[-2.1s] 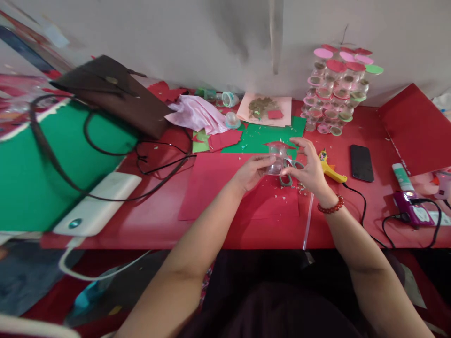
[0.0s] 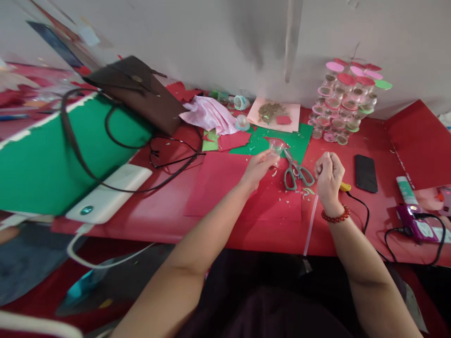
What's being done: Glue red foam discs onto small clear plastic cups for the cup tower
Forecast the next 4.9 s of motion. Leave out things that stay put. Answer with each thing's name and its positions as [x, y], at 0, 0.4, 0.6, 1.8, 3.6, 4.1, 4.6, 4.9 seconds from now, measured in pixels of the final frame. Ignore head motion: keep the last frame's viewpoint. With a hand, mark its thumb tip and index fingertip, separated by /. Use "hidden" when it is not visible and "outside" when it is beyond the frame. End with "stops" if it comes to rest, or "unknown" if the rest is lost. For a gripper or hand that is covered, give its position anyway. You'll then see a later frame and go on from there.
clear plastic cups with red foam ends: [276, 151] [277, 153] [279, 156] [281, 151] [299, 159] [303, 159] [294, 155] [298, 159]
left hand: [281, 156]/[279, 152] [282, 159]/[277, 150] [286, 163]/[281, 150] [288, 157]/[279, 152] [276, 149]/[298, 142] [309, 177]/[300, 151] [303, 170]/[287, 142] [296, 176]/[292, 146]
right hand: [326, 150]/[323, 169] [305, 157]/[304, 161] [305, 157]/[309, 164] [314, 160]/[310, 170] [297, 162]/[309, 154] [298, 163]/[312, 156] [290, 176]/[305, 152] [300, 172]/[322, 133]

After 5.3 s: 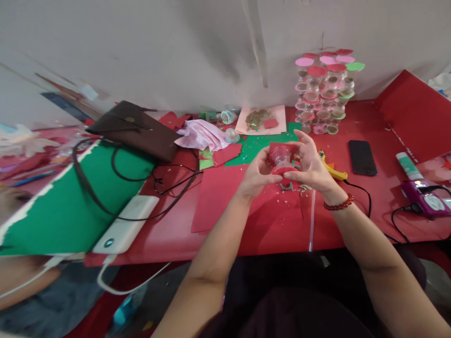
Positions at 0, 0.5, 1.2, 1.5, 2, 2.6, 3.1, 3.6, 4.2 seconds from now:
clear plastic cups with red foam ends: [282, 160] [281, 160] [280, 156] [280, 155] [274, 155] [259, 146] [248, 142] [253, 141] [251, 140]
scissors with gray-green handles: [287, 184] [287, 184] [287, 184] [287, 184] [287, 184] [284, 168] [289, 152] [282, 163] [282, 161]
left hand: [283, 178]/[279, 148] [281, 178]/[278, 147] [280, 172]/[269, 137] [281, 171]/[269, 136] [271, 161]/[267, 145] [244, 144]/[254, 146] [235, 141]/[244, 141] [238, 141]/[252, 142] [233, 141]/[253, 141]
right hand: [284, 176]/[292, 126] [282, 177]/[294, 127] [281, 171]/[296, 128] [282, 172]/[296, 128] [289, 154]/[292, 136] [289, 178]/[291, 167] [284, 161]/[288, 148] [274, 165]/[282, 163] [277, 163]/[282, 161]

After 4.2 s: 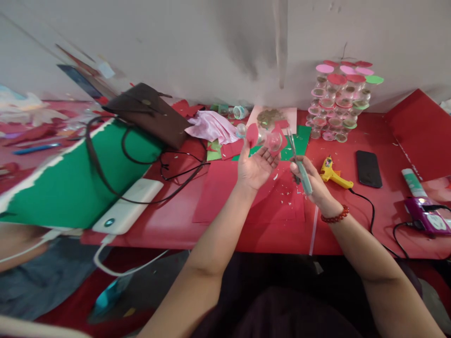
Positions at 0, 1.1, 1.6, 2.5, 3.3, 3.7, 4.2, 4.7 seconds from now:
scissors with gray-green handles: [298, 162] [298, 166] [297, 166] [295, 168] [293, 168] stops
left hand: [247, 137]/[267, 140] [252, 137]/[263, 142] [266, 143]/[272, 145] [262, 139]/[271, 143] [259, 138]/[268, 141] [258, 136]/[265, 143] [259, 136]/[263, 142] [255, 133]/[260, 137]
right hand: [290, 164]/[292, 163] [283, 173]/[291, 166] [289, 165]/[289, 167] [288, 164]/[289, 166] [285, 166]/[288, 167] stops

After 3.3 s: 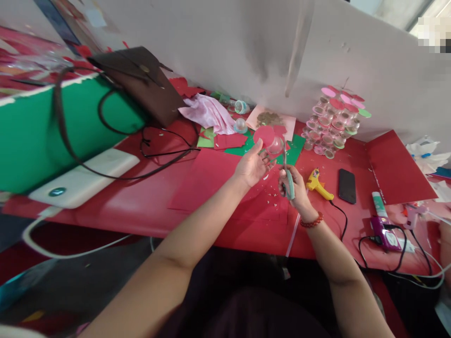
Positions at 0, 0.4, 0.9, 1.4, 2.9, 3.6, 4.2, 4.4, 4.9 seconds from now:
clear plastic cups with red foam ends: [270, 140] [269, 140] [268, 140] [267, 138] [271, 140] [264, 141] [261, 141] stops
left hand: [260, 138]/[267, 142] [259, 136]/[264, 144] [260, 136]/[262, 143] [257, 133]/[260, 137] [263, 139]/[264, 140] [255, 131]/[259, 135] [250, 131]/[256, 131] [254, 136]/[258, 131] [250, 134]/[254, 133]

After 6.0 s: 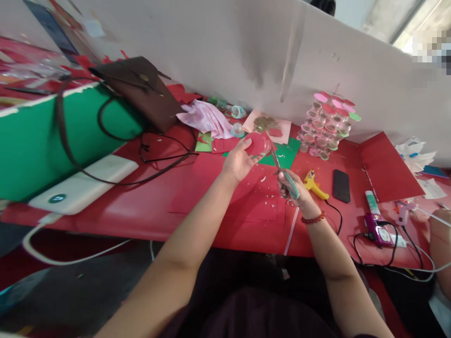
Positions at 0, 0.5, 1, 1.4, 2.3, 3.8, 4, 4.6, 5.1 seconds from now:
clear plastic cups with red foam ends: [258, 145] [269, 152] [267, 152] [265, 150] [262, 150] [260, 143] [261, 144] [268, 149] [268, 148]
left hand: [250, 139]/[251, 137] [264, 147]/[264, 143] [261, 146]/[262, 143] [258, 143]/[260, 141] [254, 142]/[256, 138] [253, 143]/[252, 143] [256, 145]/[256, 145] [264, 152]/[261, 150] [266, 152]/[264, 148]

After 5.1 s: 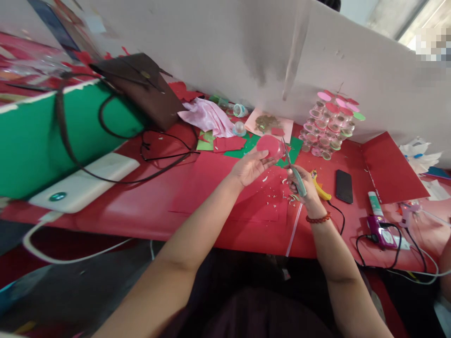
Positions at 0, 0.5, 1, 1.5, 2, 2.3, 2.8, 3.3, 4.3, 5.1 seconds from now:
clear plastic cups with red foam ends: [271, 147] [269, 148] [267, 148] [263, 145] [262, 144] [260, 143] [270, 151] [271, 151] [263, 148] [268, 153]
left hand: [269, 152]/[266, 147] [264, 150]/[259, 149] [262, 147]/[262, 141] [257, 143]/[256, 140] [255, 142]/[254, 139] [255, 141]/[253, 139] [265, 149]/[264, 147] [266, 149]/[263, 148] [258, 143]/[258, 139] [265, 149]/[266, 140]

